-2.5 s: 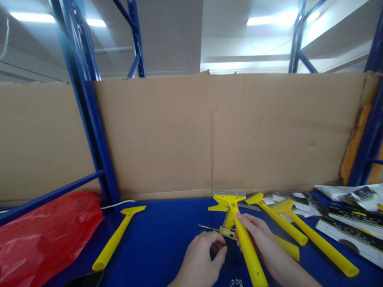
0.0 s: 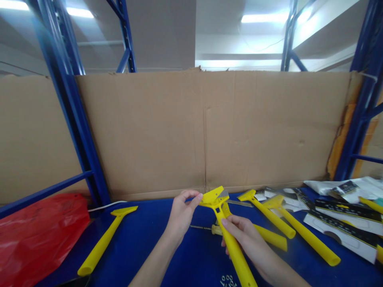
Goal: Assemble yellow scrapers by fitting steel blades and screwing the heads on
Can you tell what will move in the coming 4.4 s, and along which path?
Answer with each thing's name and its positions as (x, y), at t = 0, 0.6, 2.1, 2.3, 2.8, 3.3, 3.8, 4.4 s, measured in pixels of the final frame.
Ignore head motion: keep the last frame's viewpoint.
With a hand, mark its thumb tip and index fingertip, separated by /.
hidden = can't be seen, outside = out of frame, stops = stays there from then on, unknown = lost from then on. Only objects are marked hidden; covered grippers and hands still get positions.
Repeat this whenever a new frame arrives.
yellow scraper with steel blade: (230, 239) (230, 243) (229, 243) (232, 245) (234, 248) (237, 245) (241, 243) (241, 243)
yellow scraper head plate: (212, 194) (213, 197) (210, 206) (216, 210) (223, 216) (225, 212) (227, 210) (228, 210)
left hand: (202, 194)/(202, 196) (204, 197)/(203, 200) (211, 208)/(210, 197) (217, 213)/(217, 202) (219, 219)/(221, 206) (214, 212)/(212, 202) (209, 220)/(207, 211) (228, 283)/(232, 278)
right hand: (218, 217)/(223, 229) (217, 220)/(221, 232) (218, 223)/(221, 231) (220, 219)/(220, 230) (222, 222)/(220, 231) (224, 216)/(223, 227) (226, 213)/(226, 222) (227, 214)/(228, 224)

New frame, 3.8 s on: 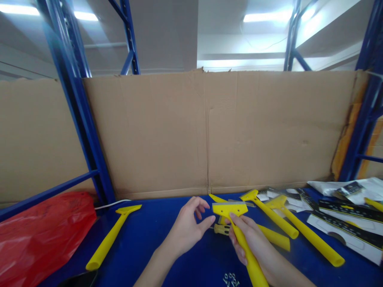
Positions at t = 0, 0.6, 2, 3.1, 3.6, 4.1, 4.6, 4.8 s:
yellow scraper with steel blade: (243, 242) (243, 242) (237, 246) (238, 245) (251, 244) (256, 217) (200, 186) (200, 186)
left hand: (212, 219)/(210, 210) (231, 280)/(234, 276) (216, 214)/(214, 214) (216, 217)/(218, 220) (210, 221)/(221, 216) (207, 219)/(220, 212) (205, 209)/(203, 208) (207, 210)/(204, 207)
right hand: (229, 213)/(228, 222) (230, 213)/(231, 224) (224, 219)/(225, 231) (224, 219)/(223, 230) (228, 214)/(227, 234) (236, 204)/(220, 221) (226, 285)/(223, 276) (228, 286)/(222, 281)

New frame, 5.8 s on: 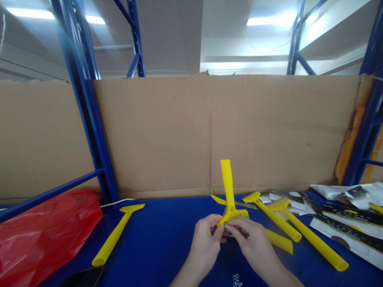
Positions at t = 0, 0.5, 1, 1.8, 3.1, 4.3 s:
yellow scraper with steel blade: (229, 194) (232, 194) (233, 194) (194, 186) (197, 189) (198, 189)
yellow and black screwdriver: hidden hidden hidden (226, 232) (227, 222) (227, 222)
left hand: (228, 223)/(231, 224) (227, 224)/(232, 225) (227, 225)/(232, 226) (198, 208)/(199, 205) (201, 213)/(200, 209) (199, 214)/(200, 210)
right hand: (228, 224)/(224, 231) (228, 223)/(228, 229) (227, 221)/(237, 234) (237, 236)/(227, 229) (232, 223)/(227, 222) (234, 225)/(226, 216)

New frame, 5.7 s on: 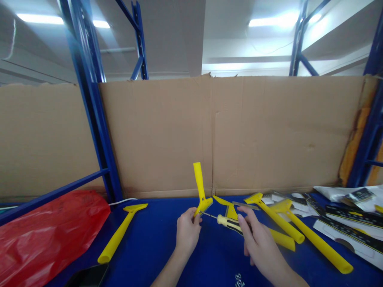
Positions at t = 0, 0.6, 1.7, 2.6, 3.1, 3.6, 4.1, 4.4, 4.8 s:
right hand: (238, 215)/(235, 209) (237, 226)/(235, 205) (237, 216)/(238, 204) (236, 217)/(233, 209) (237, 216)/(235, 209) (236, 217)/(236, 205) (236, 219)/(236, 203) (240, 213)/(234, 212) (237, 223)/(233, 218)

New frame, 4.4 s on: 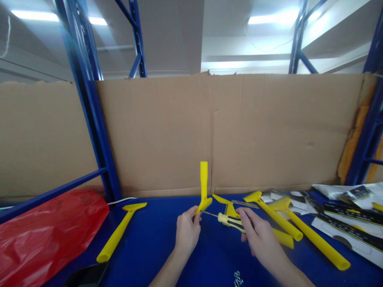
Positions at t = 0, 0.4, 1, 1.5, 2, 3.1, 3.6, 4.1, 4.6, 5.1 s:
yellow scraper with steel blade: (204, 188) (202, 188) (202, 186) (206, 186) (189, 178) (248, 235) (250, 228) (249, 230) (250, 232) (248, 234)
left hand: (197, 214)/(202, 209) (196, 213)/(201, 209) (195, 211)/(200, 205) (195, 208)/(200, 204) (187, 202)/(188, 197) (212, 214)/(211, 208) (226, 258)/(233, 267) (233, 276)/(241, 277) (227, 268)/(236, 270) (225, 247)/(225, 246)
right hand: (239, 211)/(233, 210) (236, 221)/(232, 216) (231, 224)/(231, 226) (232, 216)/(232, 225) (230, 229)/(226, 223) (234, 219)/(232, 209) (239, 212)/(237, 205) (238, 215)/(237, 204) (238, 215)/(236, 205) (235, 219)/(233, 208)

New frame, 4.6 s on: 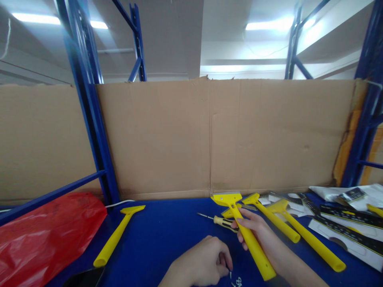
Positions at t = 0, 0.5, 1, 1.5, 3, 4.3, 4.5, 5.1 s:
yellow scraper with steel blade: (248, 234) (247, 237) (232, 249) (230, 249) (234, 246) (241, 249) (240, 249) (201, 192)
left hand: (225, 272)/(235, 273) (223, 250)/(223, 249) (211, 213)/(213, 216) (214, 219)/(209, 214) (212, 217)/(217, 219) (207, 234)/(220, 209) (206, 226)/(220, 213) (209, 212)/(209, 206)
right hand: (236, 218)/(234, 207) (234, 222)/(232, 210) (226, 250)/(219, 227) (225, 254)/(216, 229) (228, 250)/(214, 230) (227, 242)/(217, 225) (226, 237)/(216, 226) (236, 261)/(228, 255)

